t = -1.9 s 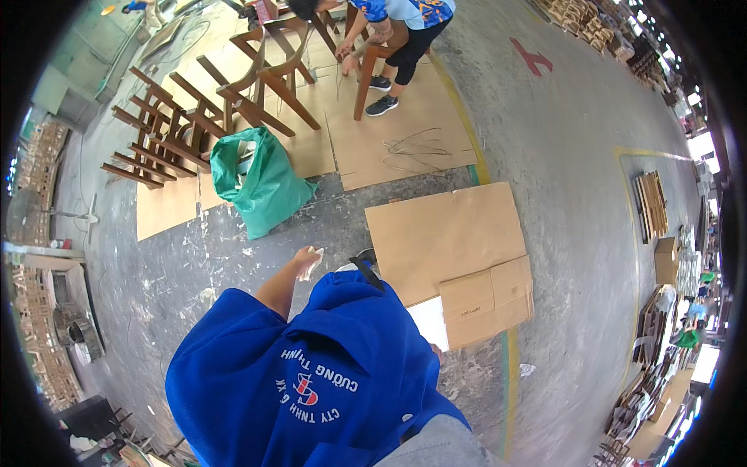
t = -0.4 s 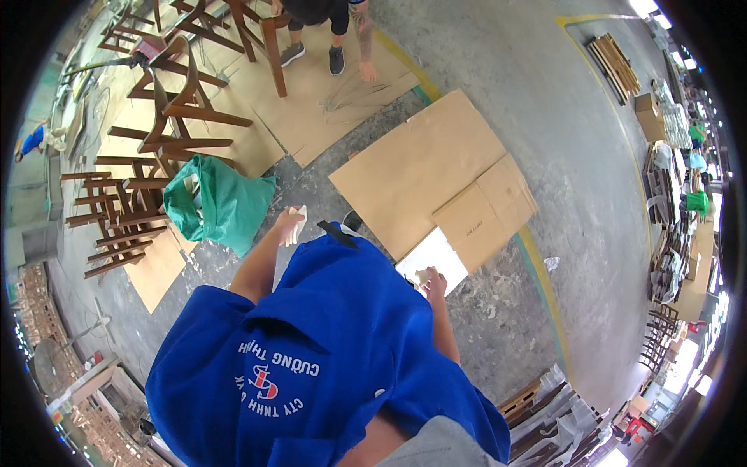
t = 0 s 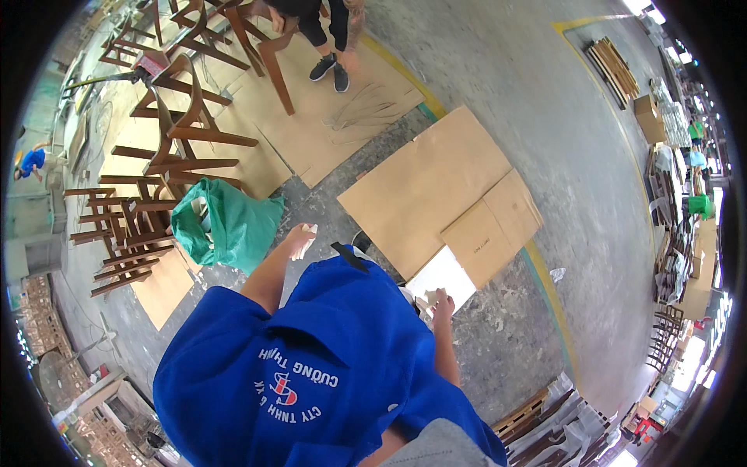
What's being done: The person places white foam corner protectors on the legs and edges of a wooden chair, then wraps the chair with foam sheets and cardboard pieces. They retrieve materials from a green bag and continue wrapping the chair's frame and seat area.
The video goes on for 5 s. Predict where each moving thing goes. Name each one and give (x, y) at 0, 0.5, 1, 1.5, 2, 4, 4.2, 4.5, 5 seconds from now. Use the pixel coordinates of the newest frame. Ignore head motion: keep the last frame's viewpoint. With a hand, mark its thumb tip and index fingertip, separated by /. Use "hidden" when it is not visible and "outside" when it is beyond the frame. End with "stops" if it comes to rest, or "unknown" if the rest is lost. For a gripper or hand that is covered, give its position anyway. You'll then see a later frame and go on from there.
white rectangular foam pad: (305, 241) (310, 225) (308, 250) (327, 274) (325, 260) (414, 200) stops
small cream foam scrap: (432, 297) (430, 307) (443, 297) (445, 310) (440, 321) (458, 278) (458, 271) stops
left hand: (315, 236)/(313, 227) (320, 223)/(319, 214) (317, 245)/(315, 235) (329, 266)/(327, 255) (321, 257)/(321, 246) (401, 197)/(402, 189) (407, 192)/(408, 184) (403, 195)/(401, 189) (407, 195)/(401, 189)
right hand: (440, 290)/(440, 293) (440, 299)/(438, 305) (446, 290)/(447, 298) (450, 315)/(446, 316) (444, 322)/(443, 323) (461, 280)/(459, 281) (460, 271)/(461, 273) (455, 271)/(458, 273) (459, 271)/(465, 273)

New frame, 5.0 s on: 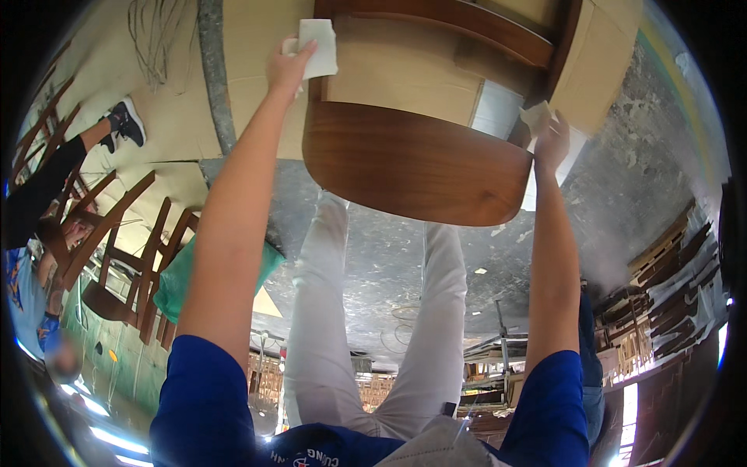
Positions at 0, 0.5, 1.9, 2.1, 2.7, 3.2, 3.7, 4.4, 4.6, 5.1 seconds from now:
cream foam wedge: (289, 49) (249, 73) hidden hidden hidden hidden hidden hidden hidden hidden
left hand: (316, 44)/(301, 40) (256, 62)/(251, 52) unknown
right hand: (543, 116)/(556, 112) (556, 115)/(568, 113) outside unknown

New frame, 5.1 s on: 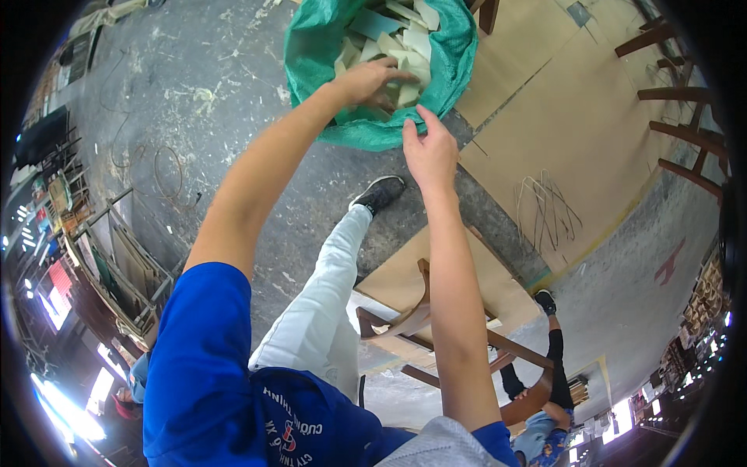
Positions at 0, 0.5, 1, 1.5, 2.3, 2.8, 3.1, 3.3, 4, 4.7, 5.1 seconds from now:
pale triangular foam piece: hidden hidden (419, 41) (396, 8) (460, 93) (462, 316) (422, 346) (381, 340) (382, 325) (386, 339) (386, 339)
long cream foam strip: hidden hidden (384, 37) (384, 77) (418, 173) (417, 324) (401, 338) (392, 339) (395, 329) (439, 322) (446, 295)
irregular cream foam piece: hidden hidden (363, 31) (368, 24) (423, 108) (459, 329) (433, 349) (416, 348) (418, 336) (465, 331) (478, 298)
wide cream foam sheet: hidden hidden (378, 76) (358, 66) (385, 148) (419, 316) (405, 337) (391, 342) (399, 332) (443, 320) (456, 289)
light blue foam piece: hidden hidden hidden hidden hidden hidden hidden hidden (420, 329) (459, 314) (469, 281)
left hand: (387, 111)/(410, 79) (383, 111)/(398, 91) (372, 50)/(370, 24) (358, 42)/(345, 12) (393, 121)/(383, 71) (438, 310)/(449, 290) (424, 337)/(435, 322) (410, 343)/(419, 330) (415, 334)/(424, 320) (455, 322)/(465, 309) (469, 291)/(473, 275)
right hand: (410, 124)/(420, 112) (413, 127)/(423, 116) (422, 123)/(433, 110) (440, 54)/(440, 42) (438, 143)/(454, 118) (446, 326)/(446, 320) (413, 350)/(414, 345) (378, 342)/(376, 339) (379, 328)/(376, 325) (440, 324)/(442, 316) (445, 298)/(441, 296)

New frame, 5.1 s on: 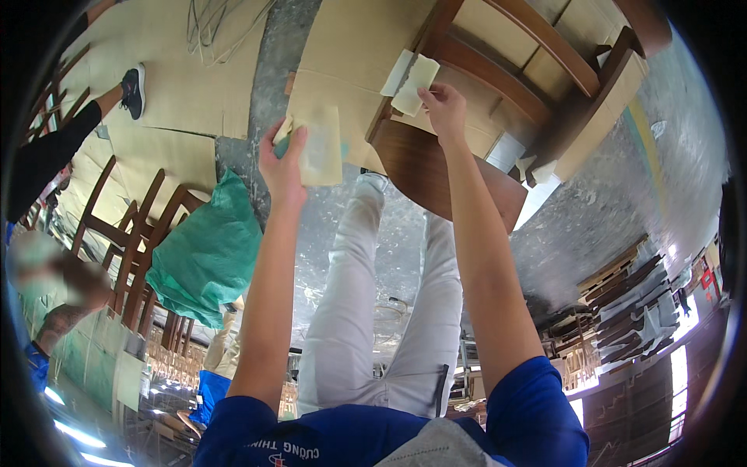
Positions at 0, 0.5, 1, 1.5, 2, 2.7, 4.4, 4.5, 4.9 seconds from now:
irregular cream foam piece: (286, 128) (341, 125) (472, 5) outside outside stops
wide cream foam sheet: (319, 146) (355, 157) (390, 127) (301, 194) (392, 90) (602, 71) (684, 196) stops
light blue foam piece: (281, 146) (325, 148) (339, 124) (339, 118) (340, 111) hidden (296, 302) (293, 306) (310, 321)
left hand: (304, 129)/(287, 122) (354, 151)/(338, 108) (368, 124)/(344, 88) (286, 201)/(278, 185) (366, 109)/(347, 82) (288, 240)/(281, 230) (306, 284)/(302, 273) (299, 288)/(295, 278) (306, 307)/(302, 298)
right hand: (418, 88)/(423, 90) (412, 93)/(413, 95) (468, 18)/(464, 23) outside (436, 53)/(427, 57) (607, 76)/(615, 82) unknown

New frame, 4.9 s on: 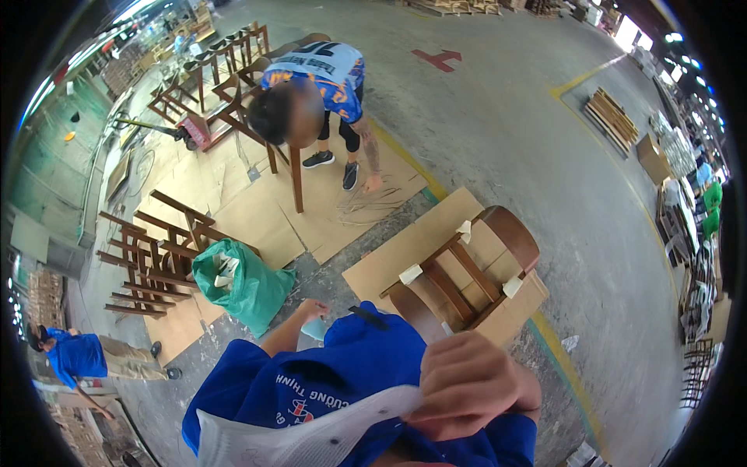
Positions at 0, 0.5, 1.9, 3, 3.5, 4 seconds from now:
left hand: (328, 311)/(326, 310) (325, 320)/(324, 319) (310, 313)/(309, 307) (317, 303)/(320, 297) stops
right hand: (425, 416)/(423, 409) (498, 440)/(470, 440) (529, 367)/(502, 390) (559, 361)/(533, 385) (559, 360)/(537, 381) (539, 374)/(510, 381)

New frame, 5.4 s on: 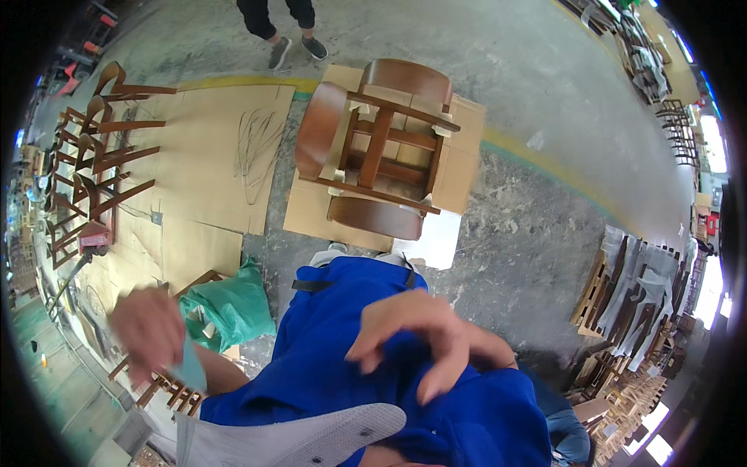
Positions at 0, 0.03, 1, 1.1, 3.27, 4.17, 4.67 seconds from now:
light blue foam piece: (189, 364) (191, 380) outside outside (358, 368) (332, 363) (235, 347)
bunch of white foam pieces: hidden hidden hidden hidden (162, 407) (203, 304) (192, 328)
left hand: (145, 385)/(156, 368) (155, 406)/(163, 383) outside outside (341, 369)/(342, 369) (327, 363)/(326, 362) (235, 348)/(231, 346)
right hand: (427, 403)/(359, 352) (425, 418)/(357, 371) unknown

